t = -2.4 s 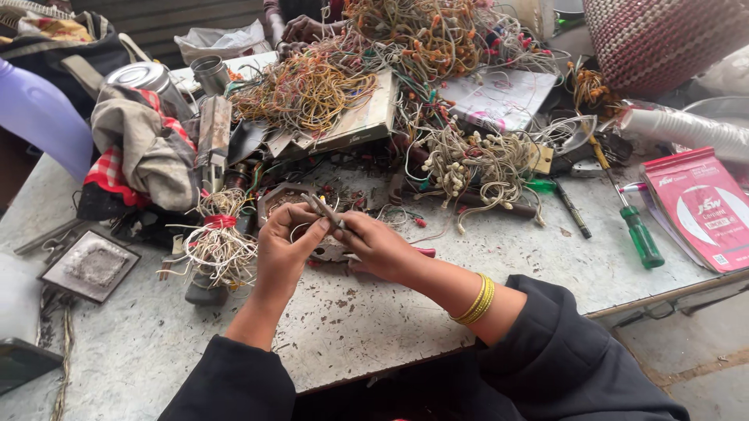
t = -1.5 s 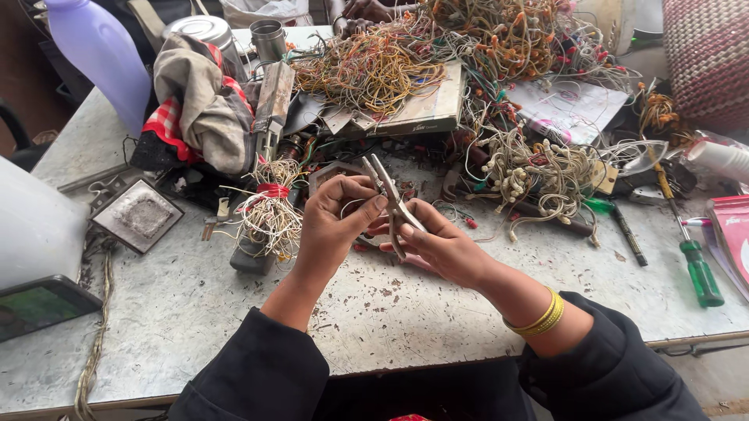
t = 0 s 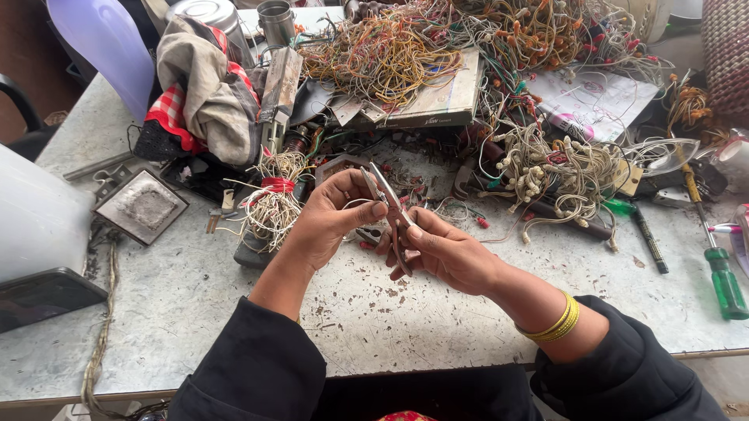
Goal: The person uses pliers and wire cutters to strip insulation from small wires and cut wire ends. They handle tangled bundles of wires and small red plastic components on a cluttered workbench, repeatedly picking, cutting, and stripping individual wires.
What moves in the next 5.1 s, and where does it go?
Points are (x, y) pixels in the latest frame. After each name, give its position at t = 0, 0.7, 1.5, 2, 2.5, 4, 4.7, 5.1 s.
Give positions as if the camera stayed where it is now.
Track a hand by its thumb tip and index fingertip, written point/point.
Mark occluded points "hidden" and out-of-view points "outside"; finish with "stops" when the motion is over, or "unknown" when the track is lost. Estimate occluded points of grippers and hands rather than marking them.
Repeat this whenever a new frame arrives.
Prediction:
metal long-nose pliers: (394, 210) (390, 217) (407, 209) (407, 206) stops
single thin white wire: (360, 201) (348, 198) (363, 169) (369, 177) (370, 189) (355, 170) (385, 197) (374, 191)
left hand: (380, 209)/(378, 187) (365, 206)/(369, 188) (372, 185)/(369, 170) (380, 190)/(381, 173) (378, 191)/(383, 181) (371, 183)/(366, 164) (395, 195)/(395, 185) (393, 194)/(397, 185)
right hand: (414, 226)/(390, 225) (410, 220)/(394, 240) (424, 217)/(397, 221) (424, 216)/(396, 216) (425, 217)/(397, 218) (413, 216)/(392, 217) (421, 215)/(400, 216) (425, 212)/(402, 214)

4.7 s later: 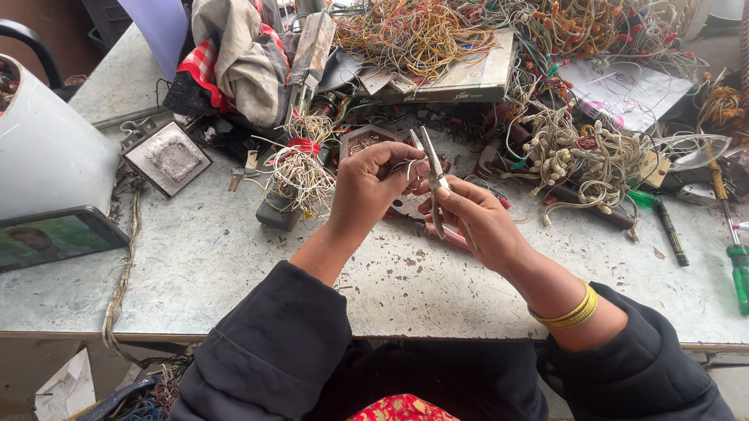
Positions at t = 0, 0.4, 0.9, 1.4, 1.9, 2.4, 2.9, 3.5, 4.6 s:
single thin white wire: (410, 167) (400, 160) (402, 160) (408, 163) (413, 176) (408, 173) (422, 176) (427, 200) (427, 202)
left hand: (420, 166)/(421, 156) (418, 164)/(423, 156) (420, 166)/(424, 157) (421, 166)/(423, 158) (427, 178)/(426, 163) (428, 178)/(427, 167) (420, 174)/(425, 161) (426, 174)/(428, 175) (425, 171)/(424, 174)
right hand: (443, 190)/(422, 190) (448, 186)/(424, 188) (445, 187)/(425, 197) (447, 186)/(429, 201) (444, 190)/(442, 212) (446, 194)/(444, 213) (443, 192)/(433, 207) (432, 199)/(432, 202) (437, 196)/(429, 197)

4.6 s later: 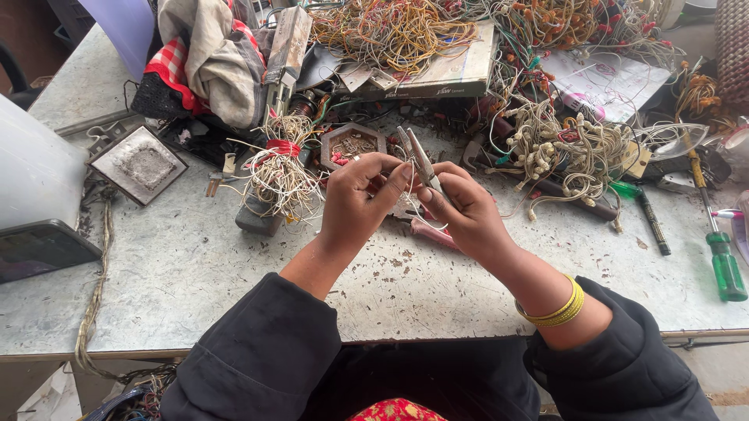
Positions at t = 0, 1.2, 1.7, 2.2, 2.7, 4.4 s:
metal long-nose pliers: (427, 175) (436, 168) (528, 99) (517, 101) (450, 158) hidden
single thin white wire: (412, 201) (412, 205) (434, 142) (413, 147) (409, 147) (265, 142)
left hand: (409, 170)/(408, 173) (410, 169)/(423, 169) (345, 124)/(354, 115) (292, 106)/(303, 98) (389, 159)/(392, 157) (424, 160)/(409, 117)
right hand: (422, 195)/(414, 196) (445, 181)/(431, 201) (518, 124)/(508, 131) (508, 124)/(499, 121) (450, 181)/(446, 176) unknown

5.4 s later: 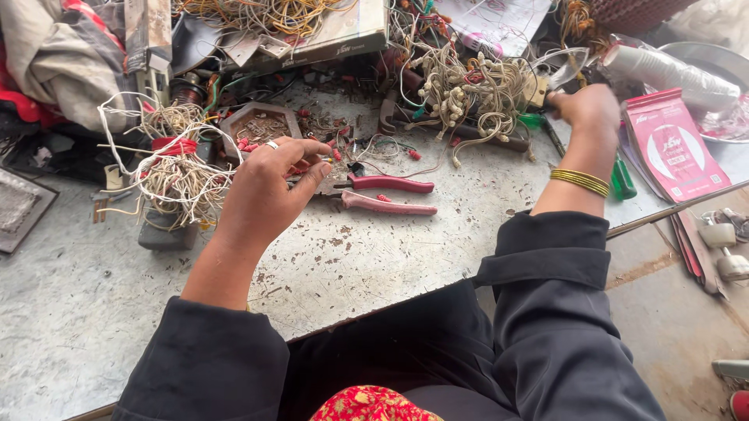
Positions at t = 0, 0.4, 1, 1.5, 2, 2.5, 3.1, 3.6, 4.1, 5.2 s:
green wire with teal bulb: hidden (428, 10) (457, 32) (392, 80) (353, 108) (352, 108) (344, 92) (357, 119) (357, 119) hidden
tangled bundle of cream string lights: (474, 94) (474, 94) (474, 94) (474, 94) (474, 94) (474, 94) (474, 94) (474, 94) (432, 83) (356, 119)
left hand: (328, 168)/(327, 151) (330, 170)/(330, 154) (326, 170)/(326, 152) (341, 169)/(324, 125) (344, 147)/(335, 106) (358, 148)/(352, 112) (379, 139)/(361, 97) (359, 146)/(342, 100) (336, 161)/(322, 113) (334, 153)/(336, 138)
right hand: (545, 90)/(572, 102) (444, 80)/(447, 73) (485, 28)/(477, 27) (415, 77)/(406, 70) (356, 148)/(346, 125) (360, 156)/(344, 131) (377, 146)/(355, 104) (412, 105)/(407, 67) (470, 64)/(479, 55) (371, 132)/(356, 96)

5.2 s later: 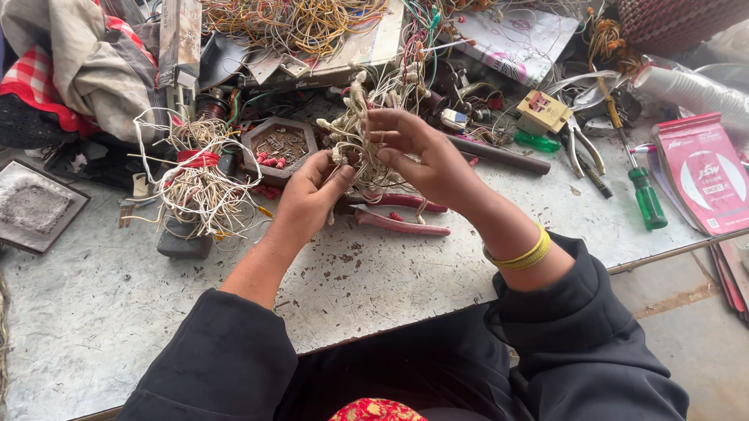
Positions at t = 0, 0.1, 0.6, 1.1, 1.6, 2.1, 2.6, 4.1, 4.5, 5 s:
tangled bundle of cream string lights: (369, 140) (372, 143) (369, 147) (370, 146) (370, 146) (370, 146) (370, 146) (350, 154) (354, 163) (387, 183)
small dark cylindrical component: hidden hidden (468, 93) (462, 120) (456, 146) (451, 172) (448, 194) stops
left hand: (350, 169)/(353, 154) (341, 164)/(348, 154) (299, 144)/(313, 138) (314, 151)/(307, 128) (274, 130)/(262, 108) (330, 158)/(330, 140) (318, 153)/(317, 133) (349, 175)/(344, 140) (330, 195)/(346, 190) (345, 213)/(374, 205)
right hand: (387, 150)/(374, 115) (410, 128)/(393, 100) (486, 103)/(479, 94) (489, 142)/(493, 131) (492, 111)/(508, 98) (446, 131)/(447, 122) (430, 151)/(437, 140) (428, 108)/(413, 102) (408, 102)/(399, 92) (419, 98)/(413, 94)

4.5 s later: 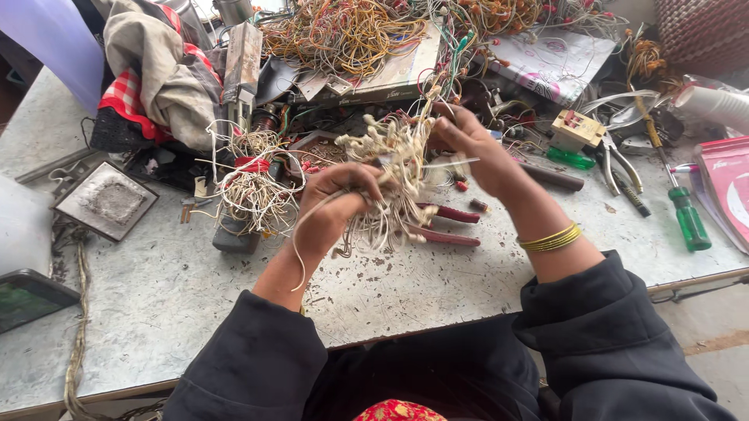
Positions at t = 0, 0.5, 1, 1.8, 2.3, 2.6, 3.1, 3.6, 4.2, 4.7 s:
green wire with teal bulb: hidden hidden hidden hidden hidden hidden (422, 105) (414, 121) (457, 124) (417, 120)
tangled bundle of cream string lights: (390, 173) (420, 193) (412, 190) (414, 172) (364, 173) (375, 200) (363, 187) (366, 204) (345, 183) (291, 198)
left hand: (366, 202)/(381, 197) (379, 220)/(406, 213) (442, 198)/(455, 173) (409, 169)/(367, 146) (351, 181)/(354, 157) (361, 202)/(368, 176) (344, 189)/(350, 170) (360, 196)/(361, 180) (334, 168)/(337, 163) (241, 188)/(284, 167)
right hand: (442, 118)/(433, 109) (452, 115)/(447, 112) (443, 159)/(433, 121) (451, 126)/(440, 87) (468, 119)/(467, 92) (444, 130)/(440, 92) (472, 113)/(463, 104) (417, 142)/(404, 126) (464, 102)/(465, 89) (436, 142)/(422, 111)

